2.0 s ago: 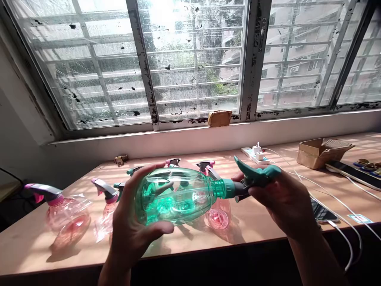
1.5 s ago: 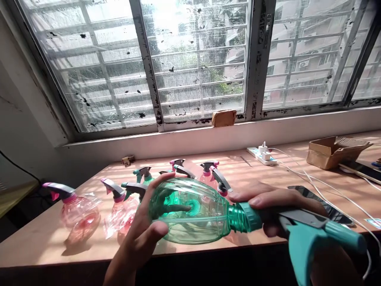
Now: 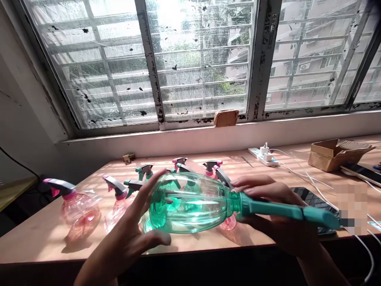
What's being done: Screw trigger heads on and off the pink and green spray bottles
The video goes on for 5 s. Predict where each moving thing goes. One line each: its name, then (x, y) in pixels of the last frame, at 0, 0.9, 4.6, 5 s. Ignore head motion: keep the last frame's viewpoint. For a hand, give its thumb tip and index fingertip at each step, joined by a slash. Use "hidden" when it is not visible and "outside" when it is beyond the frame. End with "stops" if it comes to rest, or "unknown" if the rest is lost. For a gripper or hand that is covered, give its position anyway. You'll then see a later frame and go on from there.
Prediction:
green spray bottle: (190, 203) (196, 208) (208, 242) (185, 219)
teal and grey trigger head: (283, 211) (290, 205) (213, 227) (182, 198)
left hand: (171, 238)/(164, 176) (159, 235)/(168, 173) unknown
right hand: (239, 222)/(245, 198) (250, 219)/(255, 190) (208, 249)/(202, 211) (258, 201)/(261, 193)

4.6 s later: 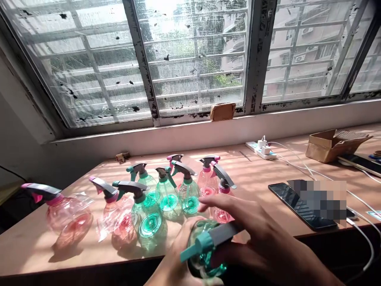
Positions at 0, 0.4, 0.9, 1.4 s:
green spray bottle: (205, 253) (182, 219) (186, 213) (186, 213)
teal and grey trigger head: (211, 238) (178, 197) (176, 189) (176, 189)
right hand: (206, 261)/(198, 216) (259, 197)/(262, 189) (238, 206)/(237, 197) (238, 207)/(236, 197)

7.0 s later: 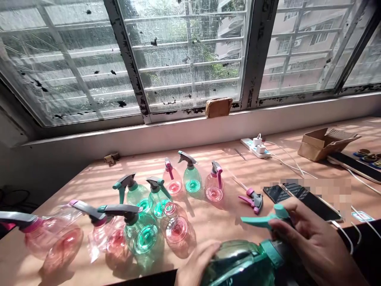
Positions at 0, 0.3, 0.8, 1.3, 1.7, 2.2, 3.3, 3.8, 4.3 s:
green spray bottle: (238, 266) outside (186, 259) (169, 242) (169, 224) (167, 230) stops
teal and grey trigger head: (275, 229) outside (334, 238) (253, 228) (266, 252) (266, 252) (266, 252) hidden hidden
pink spray bottle: (214, 188) (214, 188) (214, 188) (214, 188) (214, 188) (236, 219) outside outside (172, 283)
pink and grey trigger head: (217, 170) (217, 170) (217, 170) (217, 170) (217, 170) (244, 184) outside outside (237, 227)
right hand: (270, 223)/(275, 229) outside/(293, 277) (320, 218)/(319, 214) (245, 218)/(240, 213) (238, 182)/(230, 168) (239, 185)/(237, 183) unknown

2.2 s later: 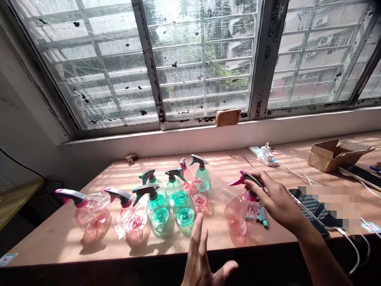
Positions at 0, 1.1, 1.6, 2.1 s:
pink spray bottle: (240, 213) (194, 280) (187, 272) (185, 257)
pink and grey trigger head: (248, 183) (244, 271) (234, 255) (240, 213)
right hand: (243, 181)/(242, 180) outside/(247, 222) (240, 236)/(233, 248) (255, 206)/(250, 219)

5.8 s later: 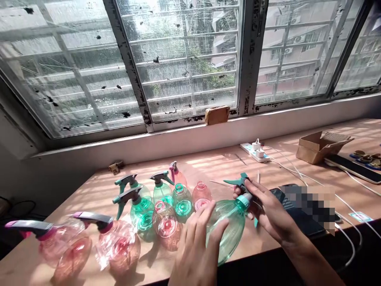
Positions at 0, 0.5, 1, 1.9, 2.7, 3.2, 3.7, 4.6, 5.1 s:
green spray bottle: (225, 229) (217, 238) (211, 269) (190, 221) stops
teal and grey trigger head: (241, 188) (241, 193) (277, 180) (236, 200) (242, 204) (242, 204) (242, 204) hidden hidden
pink spray bottle: (116, 246) (116, 246) (116, 246) (116, 246) (190, 260) outside (171, 285) (136, 249) (136, 249)
pink and grey trigger head: (94, 221) (94, 221) (94, 221) (94, 221) (220, 227) (256, 283) (259, 179) hidden hidden
pink spray bottle: (179, 180) (179, 180) (179, 180) (179, 180) (179, 180) (179, 180) (179, 180) (182, 181) (241, 252)
pink and grey trigger head: (173, 169) (173, 169) (173, 169) (173, 169) (173, 169) (173, 169) (173, 169) (178, 167) (258, 185)
left hand: (232, 256)/(226, 223) (227, 259)/(213, 216) outside/(204, 247) (181, 239)/(170, 234) (190, 266)/(181, 248) unknown
right hand: (241, 181)/(237, 188) (238, 192)/(235, 191) (275, 183)/(279, 176) (228, 205)/(220, 188) (230, 265)/(211, 229) outside (263, 185)/(254, 177) (177, 166)/(176, 160) (262, 178)/(255, 185)

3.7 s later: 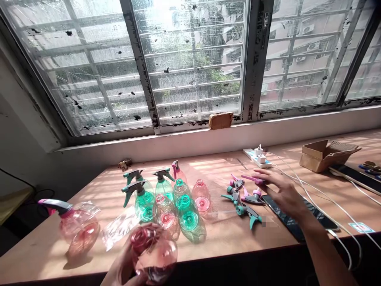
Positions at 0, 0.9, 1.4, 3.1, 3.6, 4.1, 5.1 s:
pink spray bottle: (164, 253) (139, 229) stops
pink spray bottle: (180, 176) (182, 177) (224, 233) (96, 234) stops
pink and grey trigger head: (176, 167) (180, 166) (246, 182) (232, 192) hidden hidden hidden
green spray bottle: (164, 189) (164, 189) (164, 189) (164, 189) (161, 188) (191, 181) (188, 215)
teal and grey trigger head: (163, 175) (163, 175) (163, 175) (163, 175) (159, 172) (225, 167) (235, 202)
right hand: (257, 185)/(249, 178) (179, 164)/(179, 159) (249, 175)/(245, 183) (246, 203)/(225, 189) (159, 175)/(158, 169) (229, 168)/(224, 168) (234, 196)/(223, 198)

